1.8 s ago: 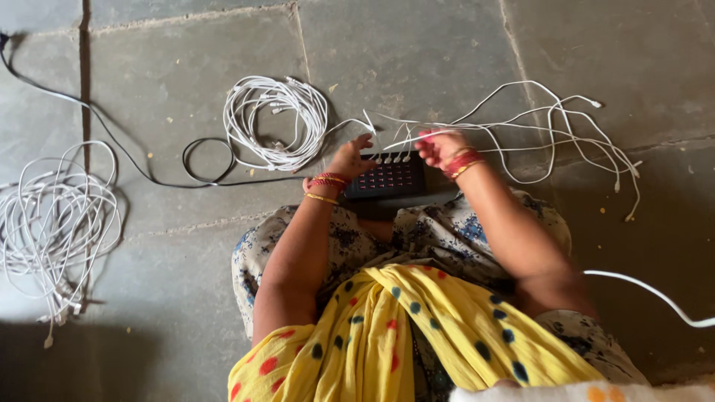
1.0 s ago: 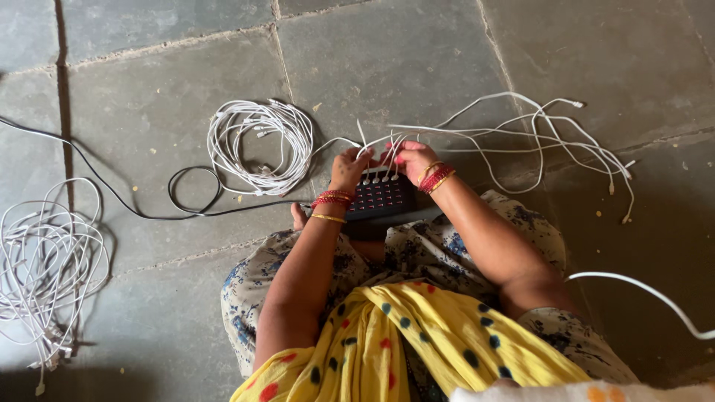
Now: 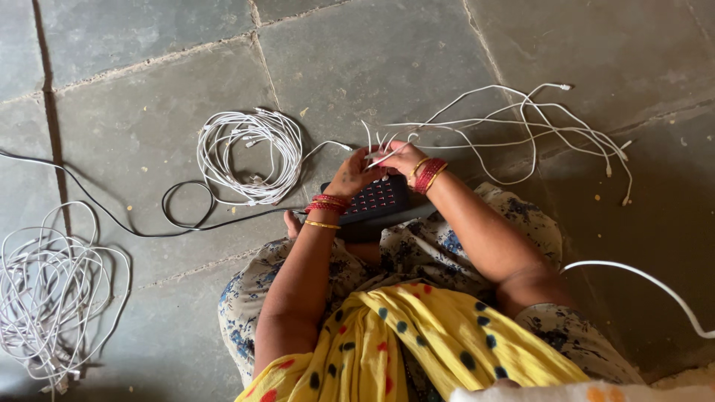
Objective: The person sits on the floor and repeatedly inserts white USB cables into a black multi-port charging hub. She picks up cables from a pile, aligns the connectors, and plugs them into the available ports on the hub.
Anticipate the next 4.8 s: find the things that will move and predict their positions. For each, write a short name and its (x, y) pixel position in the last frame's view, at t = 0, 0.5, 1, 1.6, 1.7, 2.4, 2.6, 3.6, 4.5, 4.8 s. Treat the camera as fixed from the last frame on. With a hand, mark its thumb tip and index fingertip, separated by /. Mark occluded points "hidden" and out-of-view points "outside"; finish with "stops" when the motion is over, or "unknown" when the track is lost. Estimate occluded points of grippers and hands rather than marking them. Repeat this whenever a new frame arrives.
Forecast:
bunch of white USB cables: (514, 126) (514, 126) (514, 126) (514, 126) (514, 126) (514, 126) (514, 126) (494, 102) (521, 149) (502, 138)
white USB cable: (413, 138) (424, 158) (429, 159) (430, 184) (431, 181) (494, 170) (527, 88) hidden hidden hidden
left hand: (381, 172)/(381, 152) (387, 166)/(382, 160) (383, 158)/(383, 157) (386, 163)/(380, 141) (384, 162)/(381, 147) (389, 171)/(386, 157) (386, 161)/(387, 160) (379, 163)/(376, 168) (375, 167)/(381, 155) (372, 169)/(372, 149)
right hand: (380, 159)/(377, 154) (420, 108)/(425, 100) (439, 177)/(440, 171) (437, 176)/(439, 148) (439, 170)/(447, 142) (559, 68)/(584, 73) (544, 76)/(570, 72) (442, 96)/(442, 97) outside (600, 96)/(613, 111)

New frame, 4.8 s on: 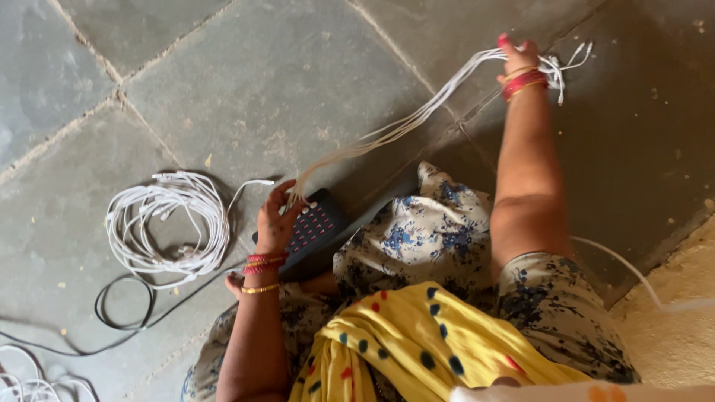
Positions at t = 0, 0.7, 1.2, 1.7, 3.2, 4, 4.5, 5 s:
black multi-port charging hub: (307, 226) (307, 226) (307, 226) (303, 217) (309, 201) stops
bunch of white USB cables: (430, 108) (419, 116) (364, 117) stops
white USB cable: hidden hidden hidden hidden (166, 252) (261, 274) (327, 212) (327, 212)
left hand: (302, 202)/(294, 182) (290, 203)/(284, 188) (288, 209)/(283, 196) (287, 251)/(261, 213) (176, 234)/(182, 235) (295, 231)/(291, 217) (322, 238)/(323, 227) (325, 239)/(328, 231)
right hand: (503, 36)/(523, 44) (364, 161)/(364, 160) (334, 170)/(325, 161) (344, 209)/(319, 166) (341, 175)/(332, 152) (298, 195)/(280, 171) (318, 125)/(311, 127) (315, 115)/(308, 121)

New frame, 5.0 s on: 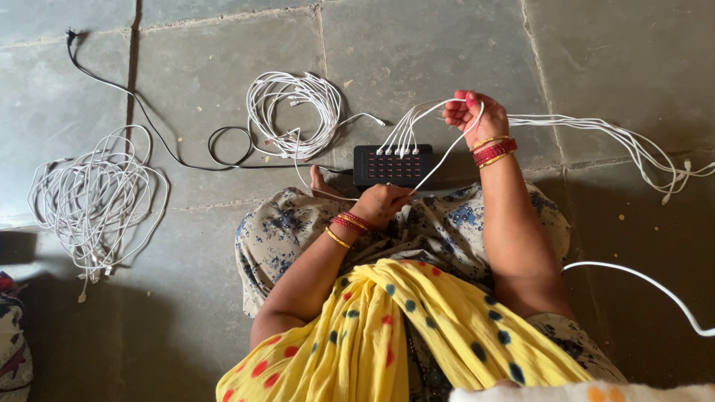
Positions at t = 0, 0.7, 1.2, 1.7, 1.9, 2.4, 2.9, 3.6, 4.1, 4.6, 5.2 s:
white USB cable: (425, 179) (443, 145) (405, 130) (481, 110) (492, 113) (477, 128) (467, 123) (475, 119) (488, 126) (501, 126) (501, 77)
left hand: (409, 199)/(414, 194) (368, 158)/(372, 153) (357, 146)/(359, 143) (353, 151)/(356, 147) (364, 163)/(377, 150) (379, 172)/(371, 136) (349, 139)/(340, 113) (352, 137)/(348, 113) (356, 142)/(355, 126) (368, 156)/(364, 134) (373, 155)/(365, 141)
right hand: (471, 93)/(460, 94) (511, 92)/(508, 85) (423, 129)/(422, 125) (495, 116)/(501, 109) (421, 139)/(418, 124) (380, 171)/(377, 163) (371, 140)/(374, 143) (368, 141)/(373, 142) (363, 148)/(366, 145) (457, 132)/(459, 129) (510, 75)/(545, 54)

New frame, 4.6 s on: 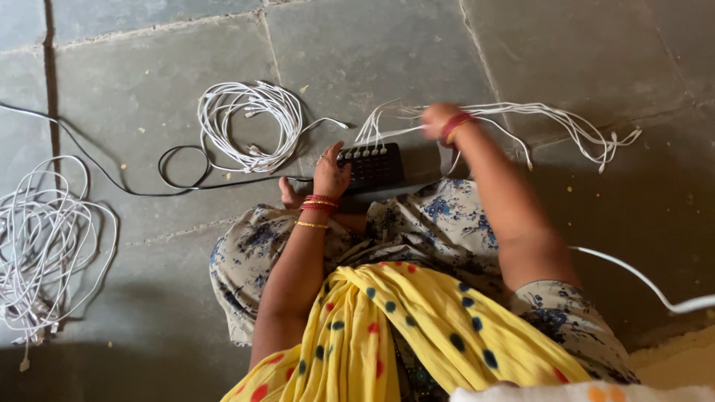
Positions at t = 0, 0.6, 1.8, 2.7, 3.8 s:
bunch of white USB cables: (514, 108) (514, 108) (503, 109) (469, 124) (484, 123)
white USB cable: (469, 121) (463, 74) (500, 114) hidden hidden
left hand: (347, 165)/(340, 143) (352, 164)/(342, 150) (362, 180)/(351, 143) (277, 138)/(278, 125) (250, 116)/(244, 113)
right hand: (429, 131)/(431, 128) (471, 72)/(501, 49) (465, 140)/(463, 126) (422, 139)/(423, 125) (416, 143)/(417, 132)

